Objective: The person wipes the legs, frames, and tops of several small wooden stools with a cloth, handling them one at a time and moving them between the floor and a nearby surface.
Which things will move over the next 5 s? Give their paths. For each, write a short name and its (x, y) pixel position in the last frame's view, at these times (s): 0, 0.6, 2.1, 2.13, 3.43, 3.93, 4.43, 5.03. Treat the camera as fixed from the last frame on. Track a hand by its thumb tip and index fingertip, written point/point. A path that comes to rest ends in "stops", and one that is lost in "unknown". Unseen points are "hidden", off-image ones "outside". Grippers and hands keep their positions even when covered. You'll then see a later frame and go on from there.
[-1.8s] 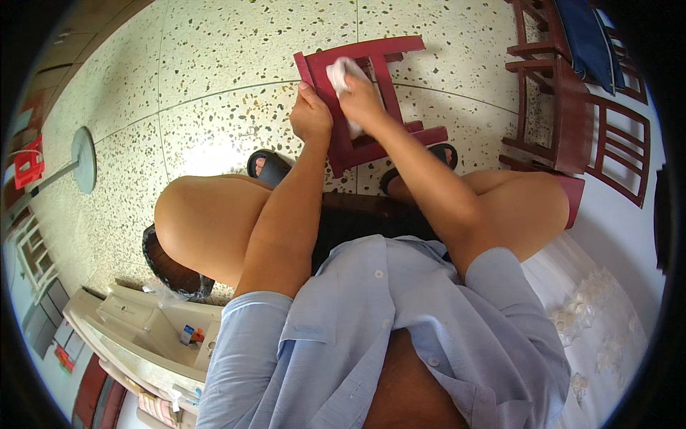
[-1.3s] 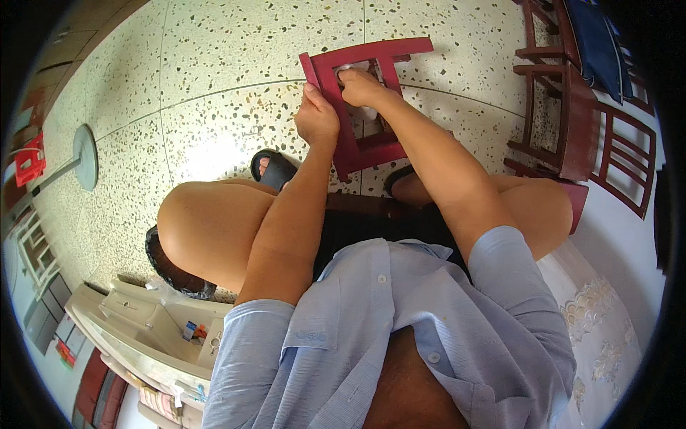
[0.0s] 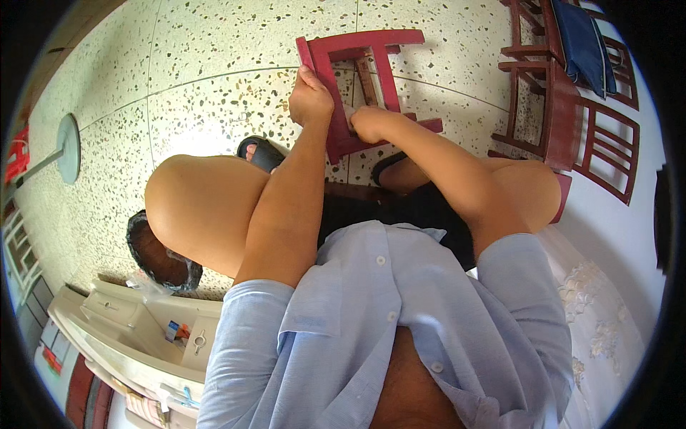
pale pink cloth: hidden (369, 105) (372, 82) (372, 85) (369, 79) (407, 122) (377, 100) (381, 85)
right hand: (368, 135)/(364, 134) (378, 88)/(380, 77) (372, 56)/(388, 50) (373, 61)/(389, 56) (370, 52)/(386, 44) (412, 102)/(422, 86) (389, 96)/(377, 95) (404, 124)/(390, 119)

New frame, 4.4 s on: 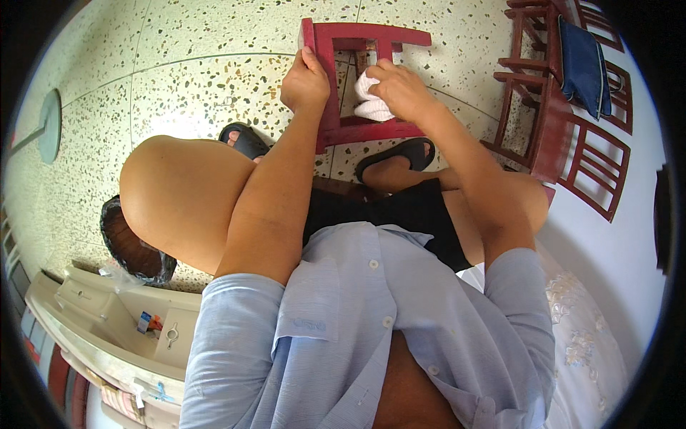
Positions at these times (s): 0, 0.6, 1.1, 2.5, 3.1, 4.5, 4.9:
pale pink cloth: (371, 97) (377, 82) (383, 81) (372, 95) (362, 68) (397, 106) (381, 79)
right hand: (384, 94)/(371, 92) (396, 123)/(382, 117) (386, 124)/(392, 124) (403, 119)/(398, 120) (397, 87)/(380, 79) (387, 84)/(390, 76) (371, 50)/(394, 45)

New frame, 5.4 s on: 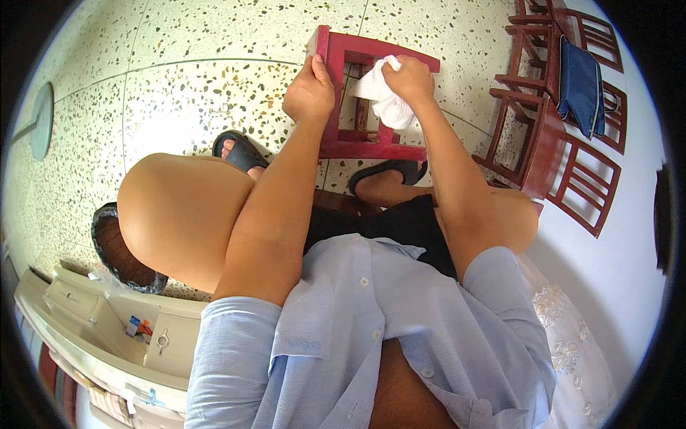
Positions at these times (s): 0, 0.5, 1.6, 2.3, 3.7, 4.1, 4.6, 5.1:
small red wooden stool: (367, 98) (366, 99) (369, 100) (356, 107) (347, 100) (355, 101) (343, 95) (367, 63)
pale pink cloth: (384, 94) (383, 99) (397, 125) (401, 61) (365, 53) (376, 64) (400, 77) (425, 68)
left hand: (318, 58)/(312, 61) (318, 59)/(310, 62) (319, 60)/(316, 64) (313, 59)/(310, 71) (301, 55)/(306, 62) (298, 56)/(298, 68) (288, 57)/(292, 63) (275, 28)/(303, 23)
right hand: (386, 66)/(394, 64) (385, 70)/(390, 68) (411, 99)/(414, 98) (349, 54)/(358, 38) (351, 54)/(358, 42) (395, 64)/(390, 42) (420, 58)/(417, 55) (461, 47)/(457, 33)

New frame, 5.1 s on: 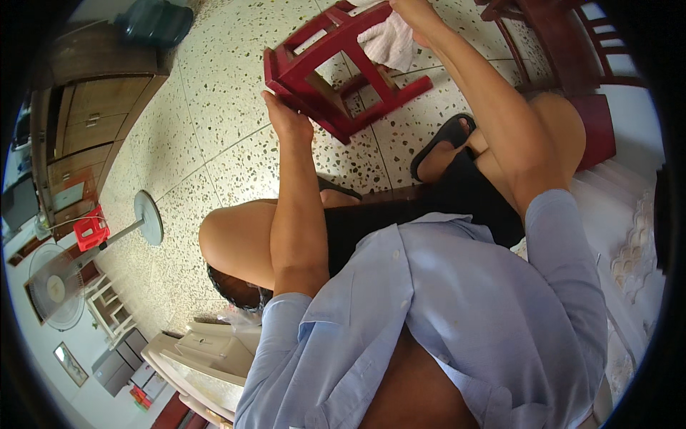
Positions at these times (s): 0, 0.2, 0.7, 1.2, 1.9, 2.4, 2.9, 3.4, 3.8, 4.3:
pale pink cloth: (388, 41) (395, 47) (433, 62) (380, 29) (412, 37) (381, 52) (325, 50) (384, 48) (379, 52) (369, 66)
left hand: (264, 91)/(283, 75) (265, 90)/(286, 75) (305, 97)/(308, 91) (285, 83)/(302, 71) (286, 86)/(302, 76) (290, 85)/(298, 78) (290, 84)/(300, 75) (292, 83)/(298, 73) (312, 57)/(291, 47) (316, 54)/(322, 55)
right hand: (390, 4)/outside (399, 16)/(385, 7) (434, 37)/(427, 30) (375, 60)/(372, 48) (434, 10)/(431, 11) (372, 12)/(375, 16) (347, 64)/(333, 54) (402, 23)/(390, 16) (396, 26)/(382, 22) (380, 32)/(365, 29)

